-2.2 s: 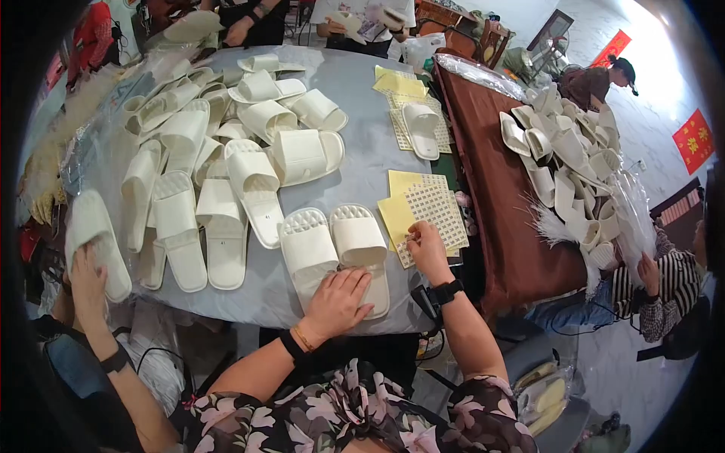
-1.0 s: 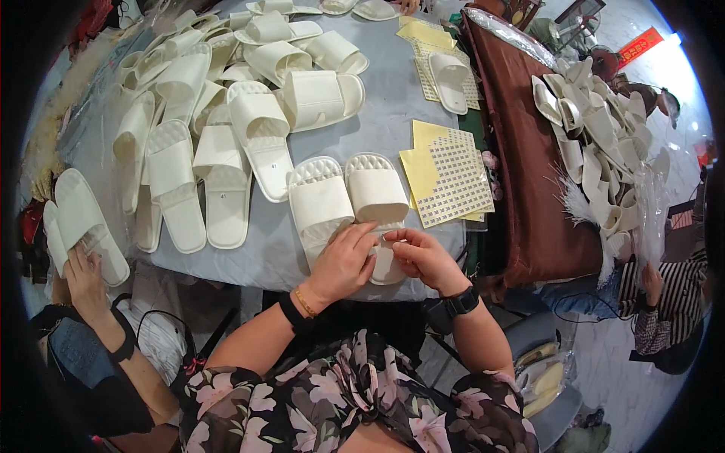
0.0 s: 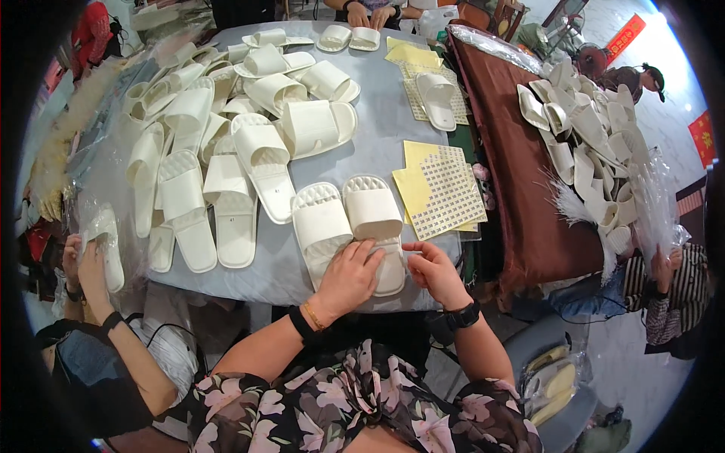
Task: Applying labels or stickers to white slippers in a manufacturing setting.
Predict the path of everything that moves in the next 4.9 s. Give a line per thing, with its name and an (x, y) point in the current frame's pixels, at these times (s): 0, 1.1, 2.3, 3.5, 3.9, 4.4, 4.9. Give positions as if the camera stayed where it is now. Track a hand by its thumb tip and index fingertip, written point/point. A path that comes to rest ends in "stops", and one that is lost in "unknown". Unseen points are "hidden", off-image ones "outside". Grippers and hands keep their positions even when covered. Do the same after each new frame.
white slipper: (375, 224) (381, 226) (230, 89) stops
white slipper: hidden hidden hidden (581, 122) (519, 122) (401, 222) (389, 227)
white slipper: hidden hidden hidden hidden (468, 90) (342, 217) (344, 225)
left hand: (373, 273)/(380, 252) (394, 256)/(364, 228) (318, 272)/(305, 241) (313, 271)/(302, 247) (348, 277)/(320, 227) (357, 267)/(349, 227) (360, 259)/(333, 218)
right hand: (408, 257)/(403, 248) (411, 262)/(406, 254) (523, 193)/(519, 185) (613, 126)/(609, 130) (615, 133)/(591, 111) (489, 232)/(464, 196) (425, 245)/(416, 223)

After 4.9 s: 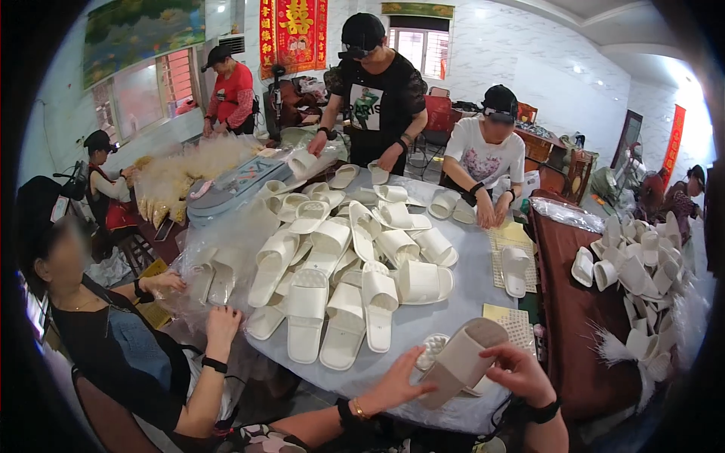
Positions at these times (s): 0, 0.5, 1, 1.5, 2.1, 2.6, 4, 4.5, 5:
white slipper: (462, 361) (445, 358) (431, 358) (432, 353) (414, 359) (413, 361) (415, 361) (417, 351) (413, 341)
white slipper: (434, 352) (483, 374) (483, 374) (483, 374) (456, 381) (457, 383) (458, 357) (456, 352) (454, 349)
left hand: (433, 382)/(419, 350) (447, 394)/(428, 350) (412, 370)/(442, 373) (420, 368)/(418, 356) (408, 377)/(409, 364) (403, 379)/(405, 367) (406, 386)/(402, 360) (410, 385)/(409, 361) (438, 391)/(448, 370)
right hand: (486, 373)/(483, 358) (438, 399)/(440, 378) (453, 392)/(462, 367) (443, 392)/(452, 362) (460, 387)/(462, 373) (456, 390)/(463, 373) (439, 398)/(469, 377) (436, 394)/(463, 370) (488, 364)/(491, 355)

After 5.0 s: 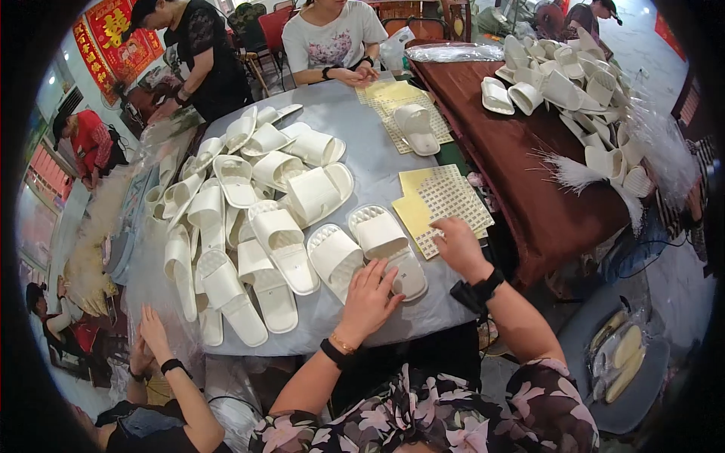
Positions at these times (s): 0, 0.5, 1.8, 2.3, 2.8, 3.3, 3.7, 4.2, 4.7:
right hand: (436, 241)/(435, 230) (438, 236)/(435, 221) (443, 225)/(442, 216) (445, 224)/(443, 214) (446, 224)/(443, 215) (443, 225)/(442, 216) (440, 227)/(442, 218) (413, 279)/(410, 278) (413, 279)/(410, 277)

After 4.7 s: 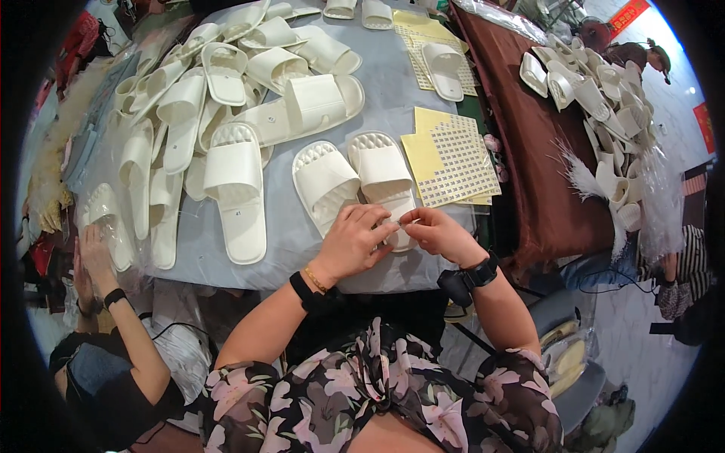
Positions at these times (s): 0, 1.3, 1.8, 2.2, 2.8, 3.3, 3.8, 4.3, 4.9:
white slipper: (327, 187) (331, 187) (156, 81) (136, 96) (136, 96) hidden hidden hidden hidden
white slipper: (383, 181) (383, 183) (194, 54) (170, 133) (170, 133) hidden hidden hidden hidden
left hand: (387, 248)/(395, 225) (394, 202)/(361, 182) (218, 73)/(198, 77) (326, 223)/(314, 197) (241, 197)/(244, 173) (68, 137)/(108, 89) (314, 241)/(310, 218) (338, 274)/(326, 249) (332, 277)/(326, 252)
right hand: (406, 228)/(401, 223) (439, 231)/(434, 222) (439, 229)/(434, 221) (440, 232)/(435, 224) (442, 229)/(436, 225) (443, 223)/(432, 224) (508, 185)/(500, 181) (484, 109)/(483, 109) (544, 91)/(544, 92)

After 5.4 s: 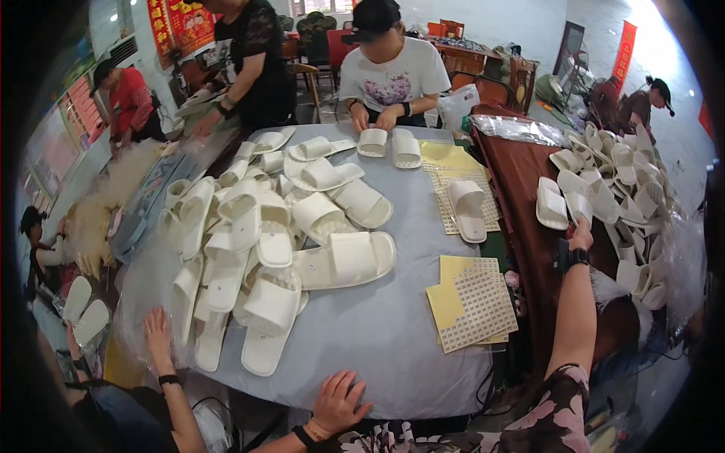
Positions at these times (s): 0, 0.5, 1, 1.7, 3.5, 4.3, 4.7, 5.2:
white slipper: (551, 204) (565, 237) (338, 381) (366, 382) (349, 352) stops
white slipper: (578, 200) (573, 199) (409, 430) (373, 393) (407, 351) stops
left hand: (371, 402)/(361, 383) (365, 391)/(361, 373) (332, 374)/(362, 363) (339, 391)/(363, 362) (341, 390)/(322, 356) (360, 393)/(339, 362) (393, 404)/(395, 383) (407, 406)/(407, 384)
right hand: (579, 213)/(575, 220) (613, 210)/(610, 214) (531, 338)/(541, 339) (430, 325)/(429, 308) (424, 387)/(427, 368) (430, 386)/(433, 368) (450, 356)/(452, 339) (461, 317)/(461, 312)

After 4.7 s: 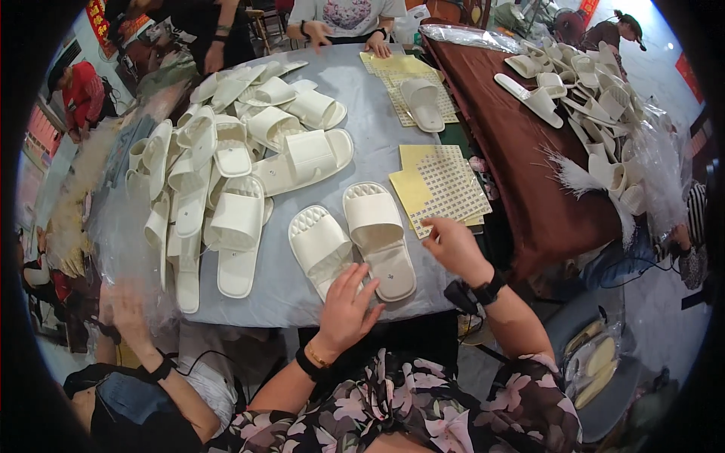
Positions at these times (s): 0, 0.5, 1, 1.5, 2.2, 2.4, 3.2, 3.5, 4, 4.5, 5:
left hand: (376, 303)/(372, 276) (392, 305)/(386, 279) unknown
right hand: (426, 245)/(425, 228) (431, 207)/(431, 203) (432, 209)/(431, 202) (437, 208)/(439, 200) (394, 268)/(393, 259) (395, 268)/(395, 257) (393, 271)/(391, 261) (392, 270)/(391, 260) (392, 269)/(391, 260) (409, 264)/(405, 252) (407, 265)/(405, 252)

